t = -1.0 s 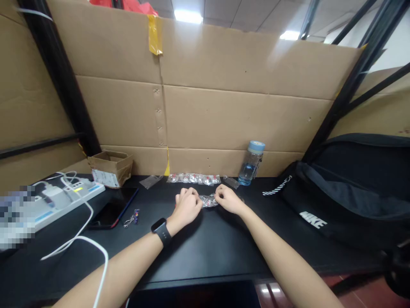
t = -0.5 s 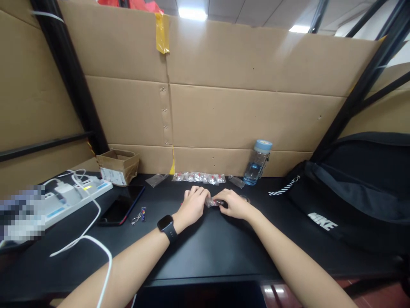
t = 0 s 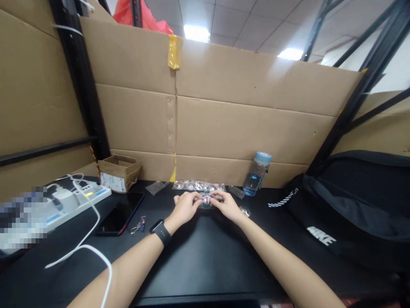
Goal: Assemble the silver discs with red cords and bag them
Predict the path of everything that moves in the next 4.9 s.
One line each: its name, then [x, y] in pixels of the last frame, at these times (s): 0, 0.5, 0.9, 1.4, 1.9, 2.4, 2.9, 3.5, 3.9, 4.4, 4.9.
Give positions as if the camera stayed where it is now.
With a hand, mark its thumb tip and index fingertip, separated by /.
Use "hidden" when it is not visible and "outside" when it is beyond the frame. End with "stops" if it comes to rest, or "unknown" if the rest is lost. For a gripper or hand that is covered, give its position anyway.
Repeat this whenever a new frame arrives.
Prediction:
clear bag filled with silver discs: [206, 201] [191, 182] [186, 183] [186, 184] hidden hidden hidden hidden hidden hidden hidden
small clear plastic bag: [156, 187] [156, 187] [156, 187] [162, 185] [201, 196] [207, 201] [207, 201] [207, 201] hidden hidden hidden
silver disc: hidden hidden hidden hidden [243, 209] [243, 209] [223, 209] [214, 204] stops
red cord: hidden [187, 216] [187, 216] [187, 216] [188, 217] [188, 217] [190, 214] [198, 207] [204, 203] [208, 202] [210, 204]
left hand: [202, 200]/[203, 201] [181, 195]/[183, 198] [185, 197]/[186, 199] [159, 191]/[160, 189] [202, 200]/[202, 196] [191, 219]/[191, 216] [189, 211]/[191, 208] [208, 209]/[204, 210] [209, 206]/[209, 202] [210, 206]/[207, 207] [209, 205]/[208, 206]
right hand: [210, 200]/[209, 196] [194, 181]/[195, 179] [193, 184]/[191, 181] [218, 190]/[214, 189] [247, 217]/[243, 204] [246, 214]/[241, 204] [228, 218]/[219, 205] [215, 214]/[212, 200] stops

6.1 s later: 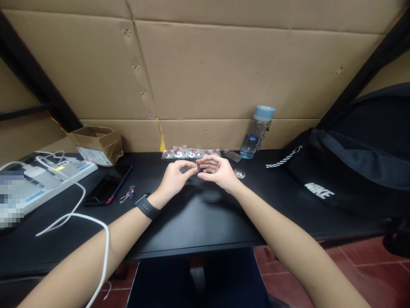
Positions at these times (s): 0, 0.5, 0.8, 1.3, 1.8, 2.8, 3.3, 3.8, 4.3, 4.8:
silver disc: [198, 168] [197, 168] [199, 168] [199, 169] [199, 172] [212, 186] stops
silver disc: hidden hidden hidden hidden hidden hidden [236, 174] [226, 167] [222, 167] [209, 164]
red cord: [196, 168] [197, 169] [198, 170] [198, 171] [205, 172] [214, 184] stops
left hand: [198, 169]/[197, 168] [195, 168]/[196, 168] [196, 168]/[197, 168] [197, 170]/[197, 172] [206, 183]/[204, 167] [180, 179]/[184, 180] [185, 176]/[191, 177] [181, 180]/[183, 181] [178, 179]/[181, 180] [184, 169]/[184, 171]
right hand: [199, 177]/[201, 163] [198, 177]/[201, 168] [200, 169]/[199, 171] [200, 173]/[200, 177] [203, 172]/[205, 174] [232, 177]/[227, 174] [238, 181]/[234, 171] [231, 174]/[223, 164] [226, 176]/[218, 165] [211, 175]/[206, 160]

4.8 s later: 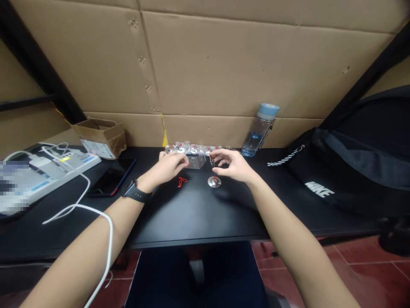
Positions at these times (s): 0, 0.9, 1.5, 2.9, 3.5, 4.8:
silver disc: [214, 181] [214, 181] [214, 181] [212, 181] [214, 172] [211, 164]
silver disc: [212, 160] [203, 162] [202, 161] [201, 180] [203, 172] [207, 164]
red cord: [217, 180] [217, 180] [217, 180] [214, 177] [218, 168] [213, 162]
red cord: [188, 173] [202, 159] [200, 160] [202, 175] [202, 169] [204, 167]
left hand: [187, 164]/[187, 166] [200, 162]/[200, 163] [199, 161]/[198, 162] [204, 177]/[202, 177] [203, 169]/[202, 169] [205, 170]/[204, 164]
right hand: [214, 170]/[209, 156] [204, 173]/[202, 156] [203, 164]/[205, 166] [213, 181]/[212, 177] [217, 169]/[217, 171] [209, 166]/[206, 156]

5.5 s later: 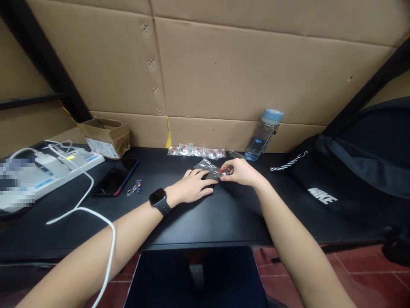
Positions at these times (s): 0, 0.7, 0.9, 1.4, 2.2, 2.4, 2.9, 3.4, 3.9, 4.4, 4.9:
small clear plastic bag: [208, 168] [206, 168] [206, 167] [207, 173] [212, 179] [208, 178] [208, 172] [209, 170] [209, 176] [210, 177] [206, 168]
silver disc: [225, 172] [215, 176] [213, 174] hidden hidden hidden hidden hidden hidden hidden hidden
silver disc: [225, 172] [215, 176] [213, 174] hidden hidden hidden hidden hidden hidden hidden hidden
left hand: [213, 190]/[218, 183] [210, 192]/[217, 185] [209, 191]/[217, 185] [204, 192]/[213, 188] [204, 190]/[211, 178] [203, 181]/[207, 171] [201, 175]/[199, 180] [205, 175]/[200, 178] [200, 175]/[197, 182] [205, 182]/[209, 176] [201, 169]/[199, 176]
right hand: [221, 179]/[221, 173] [220, 181]/[217, 179] [215, 177]/[215, 175] [207, 176]/[217, 171] [222, 182]/[217, 176] [216, 181]/[214, 176] [218, 173]/[219, 178] [217, 171]/[216, 176] [218, 178]/[221, 180] [217, 181]/[209, 175] [208, 173]/[207, 165]

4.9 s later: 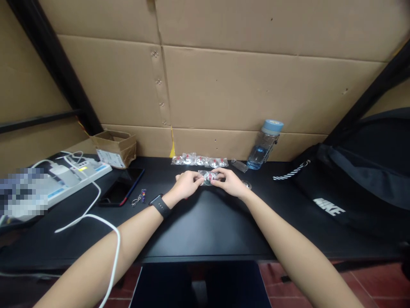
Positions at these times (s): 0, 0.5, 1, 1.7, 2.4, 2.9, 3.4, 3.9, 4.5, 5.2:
small clear plastic bag: [208, 178] [209, 159] [201, 159] [202, 165] stops
small clear plastic bag: [240, 166] [240, 166] [240, 166] [231, 161] [214, 180] stops
silver disc: hidden hidden hidden [245, 184] [244, 184] [243, 184] [231, 176] [213, 176] stops
red cord: hidden hidden [190, 191] [190, 191] [192, 185] [197, 173] [204, 175] [212, 176] stops
left hand: [204, 178]/[202, 185] [199, 179]/[200, 174] [193, 170]/[193, 159] [189, 169]/[190, 164] [192, 183]/[190, 186] [197, 174]/[198, 173] [205, 175]/[205, 177] [211, 176]/[210, 176] stops
right hand: [211, 183]/[210, 174] [211, 162]/[211, 157] [208, 161]/[209, 153] [230, 161]/[232, 153] [226, 183]/[223, 177] [246, 190]/[239, 182] [235, 184]/[227, 170] [217, 186]/[215, 166] [213, 186]/[212, 168] [213, 185]/[212, 167]

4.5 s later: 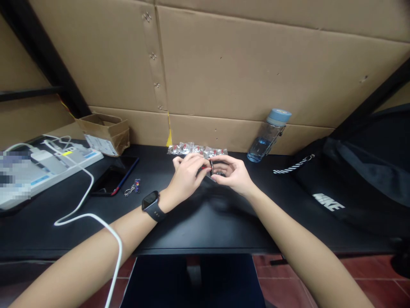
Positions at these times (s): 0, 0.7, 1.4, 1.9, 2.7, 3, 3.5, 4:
silver disc: [211, 167] [212, 167] [208, 168] [208, 165] [213, 170] [209, 176] [215, 192] [214, 197]
red cord: [209, 169] [210, 166] [209, 166] [208, 166] [211, 173] [213, 176] [219, 188] [218, 192]
left hand: [209, 168]/[208, 169] [209, 168]/[209, 169] [205, 166]/[206, 168] [206, 167]/[205, 168] [210, 167]/[210, 162] [212, 179]/[213, 176] [193, 166]/[196, 167] [192, 193]/[190, 189]
right hand: [212, 179]/[212, 160] [212, 178]/[211, 158] [209, 180]/[212, 164] [216, 168]/[209, 169] [215, 175]/[214, 177] [216, 176]/[215, 178] [221, 187]/[222, 188] [237, 179]/[231, 173]

